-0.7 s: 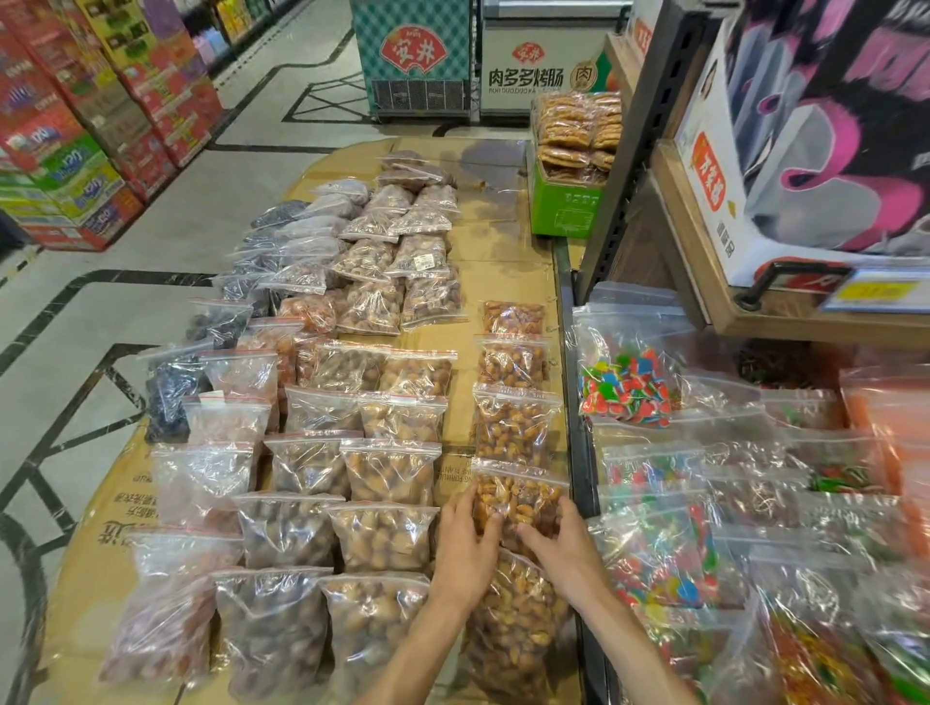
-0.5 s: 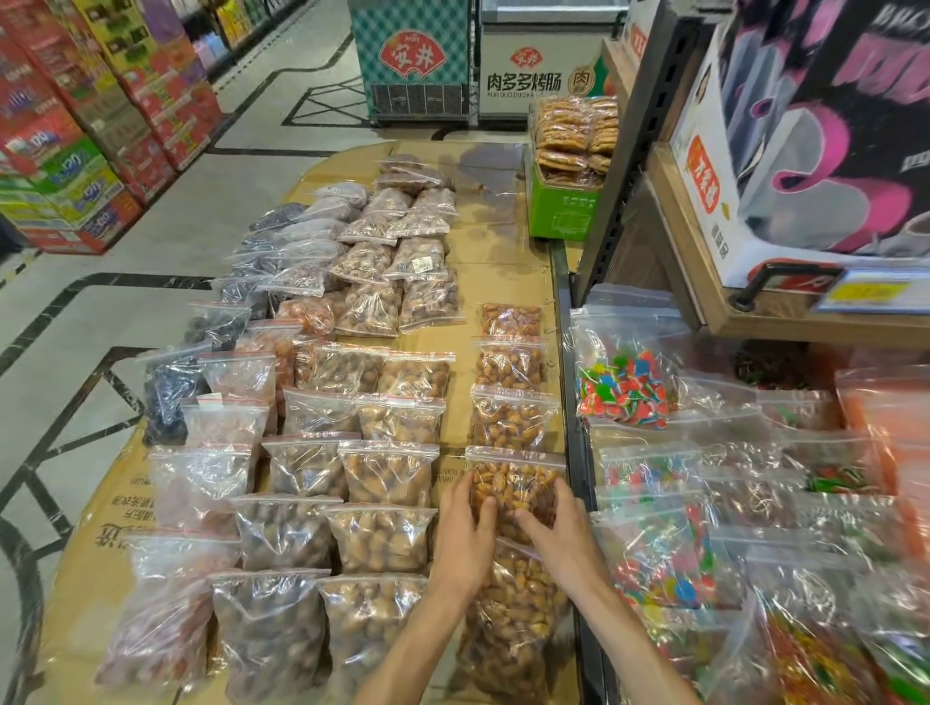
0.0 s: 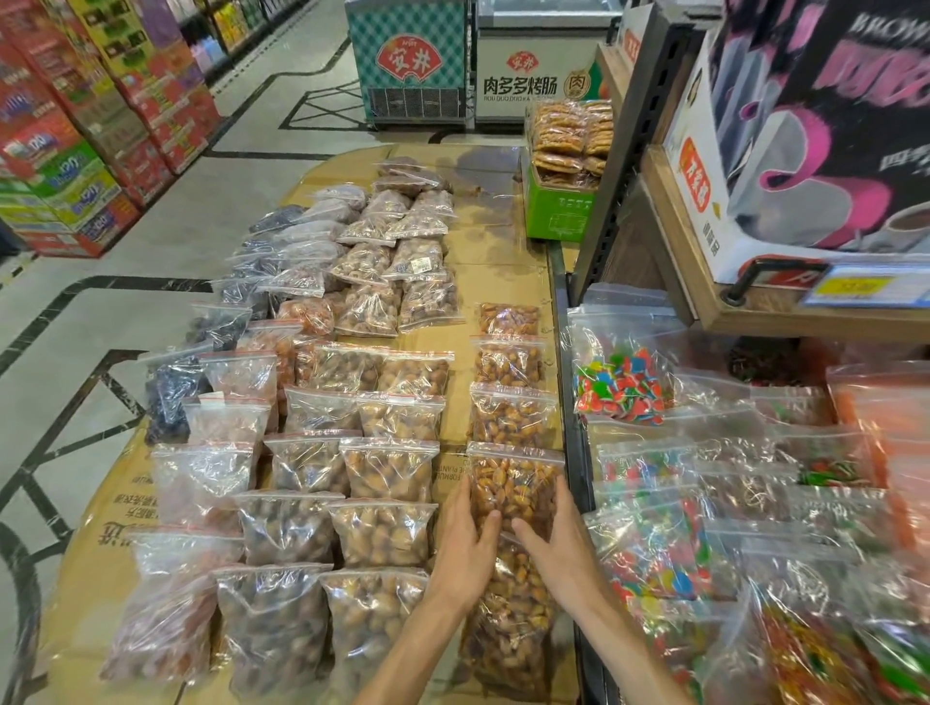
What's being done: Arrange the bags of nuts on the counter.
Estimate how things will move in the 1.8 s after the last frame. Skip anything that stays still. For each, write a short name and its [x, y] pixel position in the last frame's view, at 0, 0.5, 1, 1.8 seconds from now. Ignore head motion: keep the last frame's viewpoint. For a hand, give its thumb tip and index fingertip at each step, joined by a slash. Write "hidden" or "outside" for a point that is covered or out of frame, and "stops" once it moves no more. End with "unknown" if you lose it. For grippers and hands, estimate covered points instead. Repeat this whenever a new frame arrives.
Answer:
clear zip bag of almonds: [511, 613] [515, 605] [514, 598] [511, 575]
left hand: [496, 503]/[463, 465] [501, 594]/[471, 536] [501, 621]/[472, 551] [498, 612]/[467, 546]
right hand: [511, 510]/[562, 463] [515, 605]/[588, 552] [507, 632]/[558, 574] [516, 623]/[549, 552]

